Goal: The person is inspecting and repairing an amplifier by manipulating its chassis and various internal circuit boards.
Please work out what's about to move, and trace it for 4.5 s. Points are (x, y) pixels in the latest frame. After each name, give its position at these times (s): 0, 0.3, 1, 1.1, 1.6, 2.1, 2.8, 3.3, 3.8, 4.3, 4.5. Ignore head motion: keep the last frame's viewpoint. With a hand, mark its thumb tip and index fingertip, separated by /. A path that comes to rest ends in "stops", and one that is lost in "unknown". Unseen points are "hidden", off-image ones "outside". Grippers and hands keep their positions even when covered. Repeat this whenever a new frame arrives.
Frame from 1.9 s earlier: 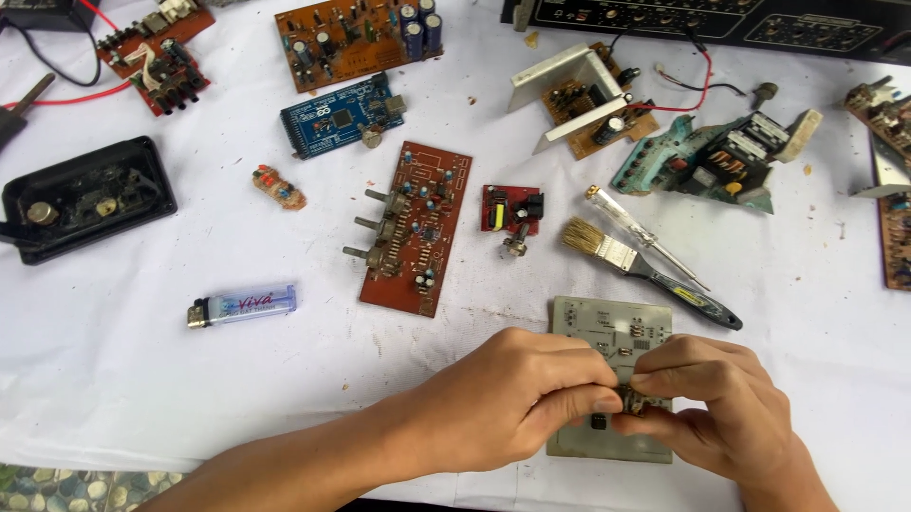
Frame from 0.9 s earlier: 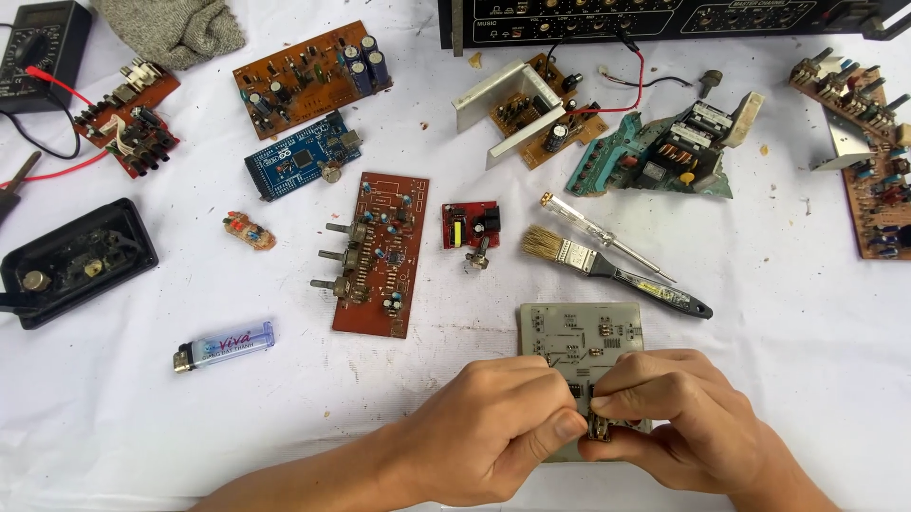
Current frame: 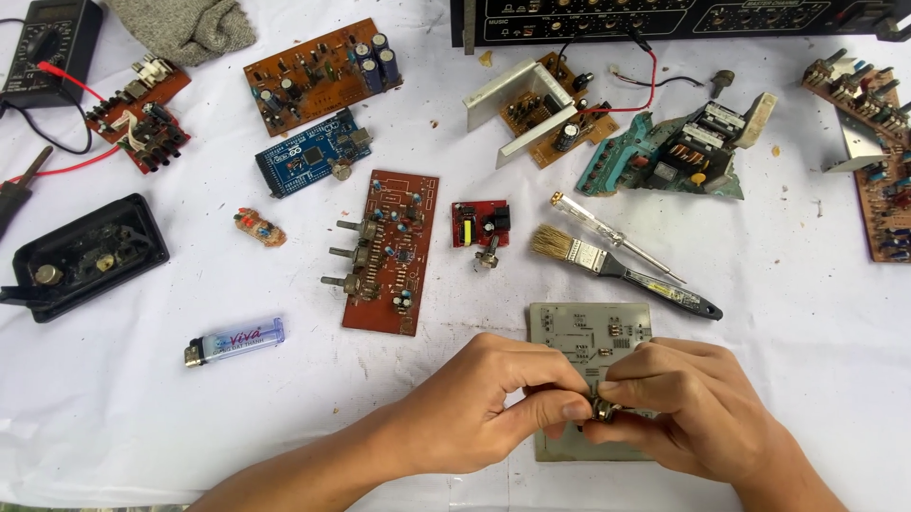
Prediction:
small metal potentiometer: (602, 407) (602, 393) (599, 358) (592, 368) (585, 369) (586, 372) (584, 365) (581, 375) (574, 357) stops
left hand: (589, 405)/(587, 413) (581, 397)/(584, 393) (600, 401)/(593, 314) (597, 390)/(590, 354) (603, 384)/(552, 366) (607, 388)/(549, 373) (598, 374)/(561, 360) (585, 391)/(565, 373) (582, 378)/(562, 345) (573, 389)/(541, 345) (575, 393)/(540, 356)
right hand: (592, 432)/(620, 394) (635, 414)/(642, 357) (614, 362)/(630, 372) (608, 367)/(618, 375) (608, 361)/(615, 372) (614, 364)/(621, 376) (606, 356)/(612, 367) (609, 361)/(613, 375) (605, 371)/(600, 318) (593, 370)/(573, 342) (588, 372)/(580, 344)

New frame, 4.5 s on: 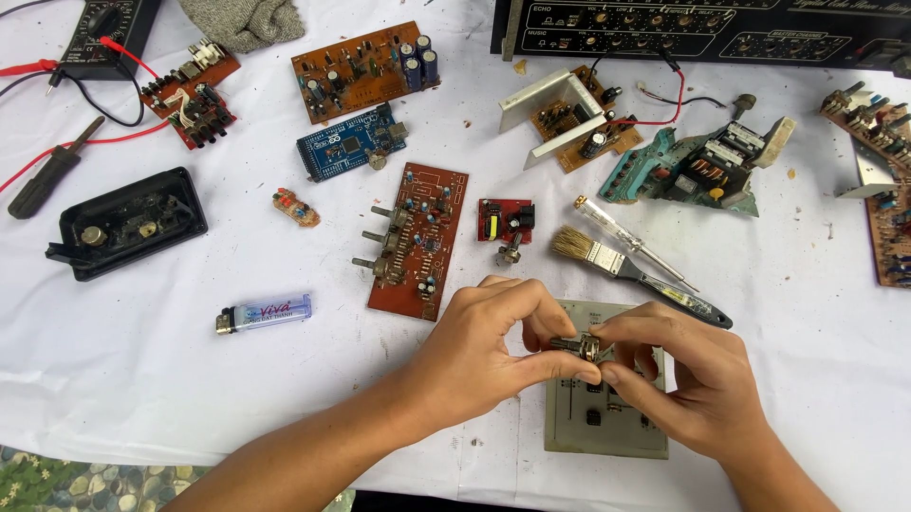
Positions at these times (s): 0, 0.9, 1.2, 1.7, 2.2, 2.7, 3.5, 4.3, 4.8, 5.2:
small metal potentiometer: (588, 347) (603, 340) (603, 343) (603, 352) (601, 349) (598, 336) (587, 369) (588, 367) (592, 377) (566, 331)
left hand: (594, 378)/(561, 343) (587, 345)/(577, 336) (584, 346)/(577, 337) (579, 338)/(579, 357) (578, 335)/(577, 352) (593, 363)/(604, 317) (588, 391)/(574, 367) (590, 392)/(569, 365) (595, 402)/(587, 375) (571, 350)/(568, 329)
right hand: (604, 363)/(597, 336) (610, 356)/(616, 334) (610, 356)/(614, 335) (610, 366)/(618, 348) (608, 364)/(620, 346) (605, 356)/(618, 342) (619, 357)/(625, 365) (625, 365)/(632, 368) (630, 371)/(637, 370) (723, 301)/(712, 316)

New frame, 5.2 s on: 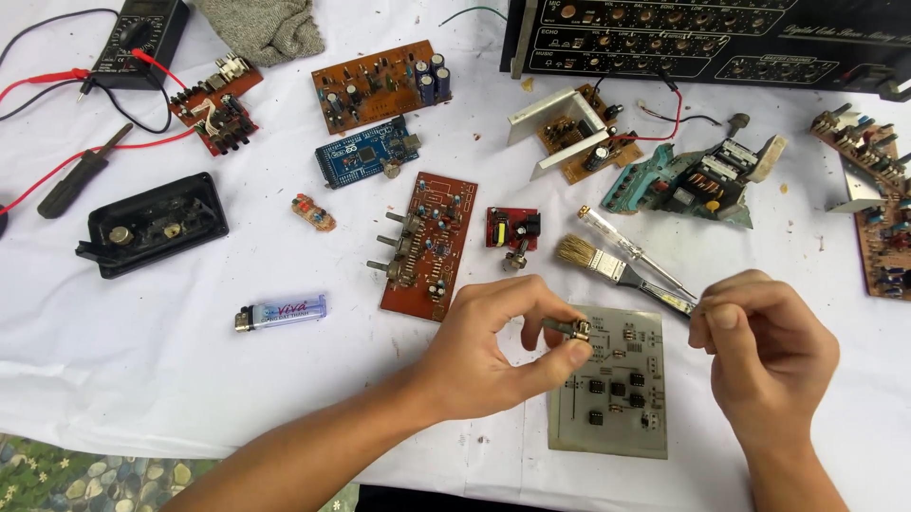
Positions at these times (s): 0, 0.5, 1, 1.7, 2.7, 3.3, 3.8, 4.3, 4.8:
small metal potentiometer: (576, 329) (582, 318) (560, 303) (580, 325) (583, 355) (592, 351) (596, 391) (596, 390) (596, 364)
left hand: (582, 346)/(579, 327) (583, 336)/(589, 306) (566, 320)/(573, 293) (576, 341)/(597, 312) (588, 379)/(572, 327) (576, 360)/(542, 343) (570, 382)/(548, 383) (573, 372)/(555, 382) (571, 354)/(558, 363)
right hand: (723, 304)/(713, 319) (710, 204)/(720, 227) outside (627, 334)/(608, 295) (593, 359)/(596, 334) (594, 375)/(599, 336) (584, 427)/(600, 377) (583, 417)/(606, 372) (597, 390)/(610, 350)

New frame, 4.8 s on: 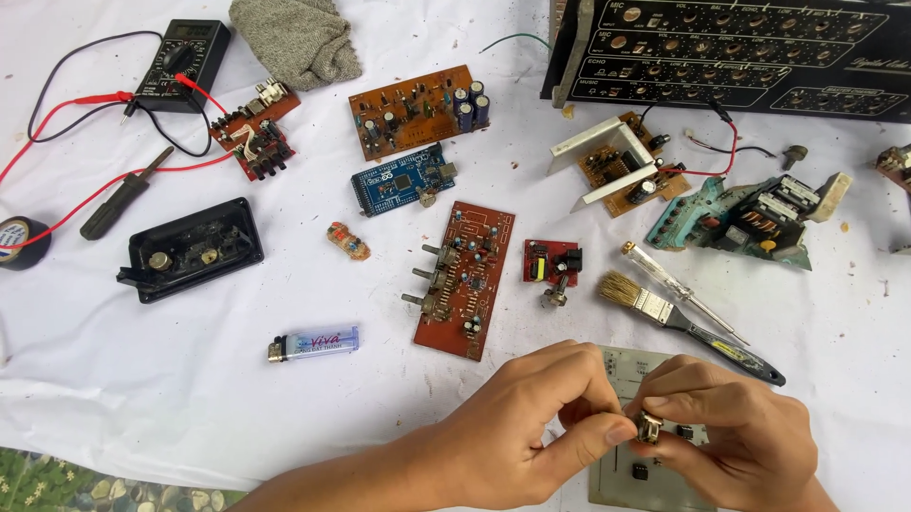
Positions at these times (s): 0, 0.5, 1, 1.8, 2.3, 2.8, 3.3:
small metal potentiometer: (646, 427) (647, 426) (651, 449) (640, 412) (626, 419) (704, 379) (705, 382)
left hand: (625, 422)/(608, 427) (631, 435)/(607, 417) (611, 447)/(600, 465) (616, 406)/(603, 403) (612, 412)/(577, 418) (515, 325)/(616, 325) (544, 333)/(502, 395)
right hand: (643, 449)/(659, 408) (650, 448)/(662, 405) (659, 462)/(654, 444) (638, 424)/(629, 405) (619, 416)/(637, 399) (695, 399)/(717, 366) (704, 400)/(720, 369)

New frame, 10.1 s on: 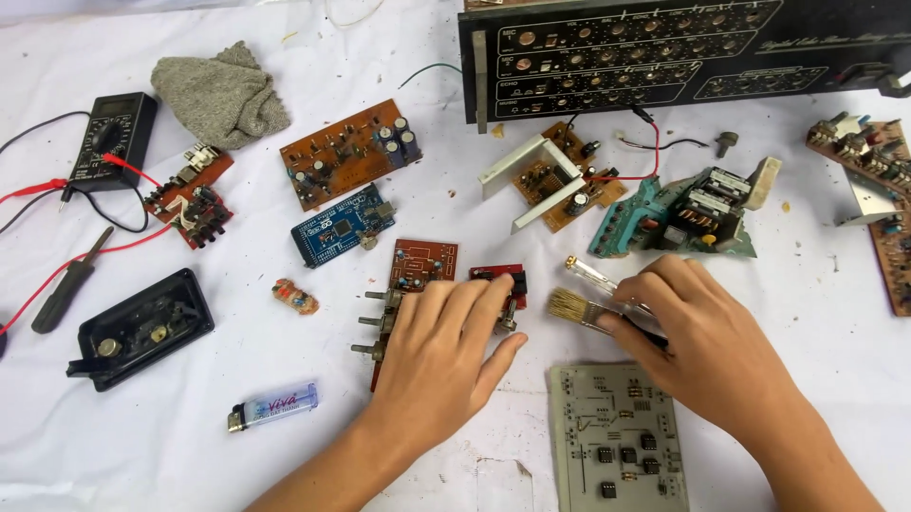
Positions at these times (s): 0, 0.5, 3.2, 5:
left hand: (526, 336)/(508, 284) (517, 333)/(498, 274) (514, 351)/(494, 287) unknown
right hand: (608, 324)/(622, 304) (646, 301)/(641, 285) unknown

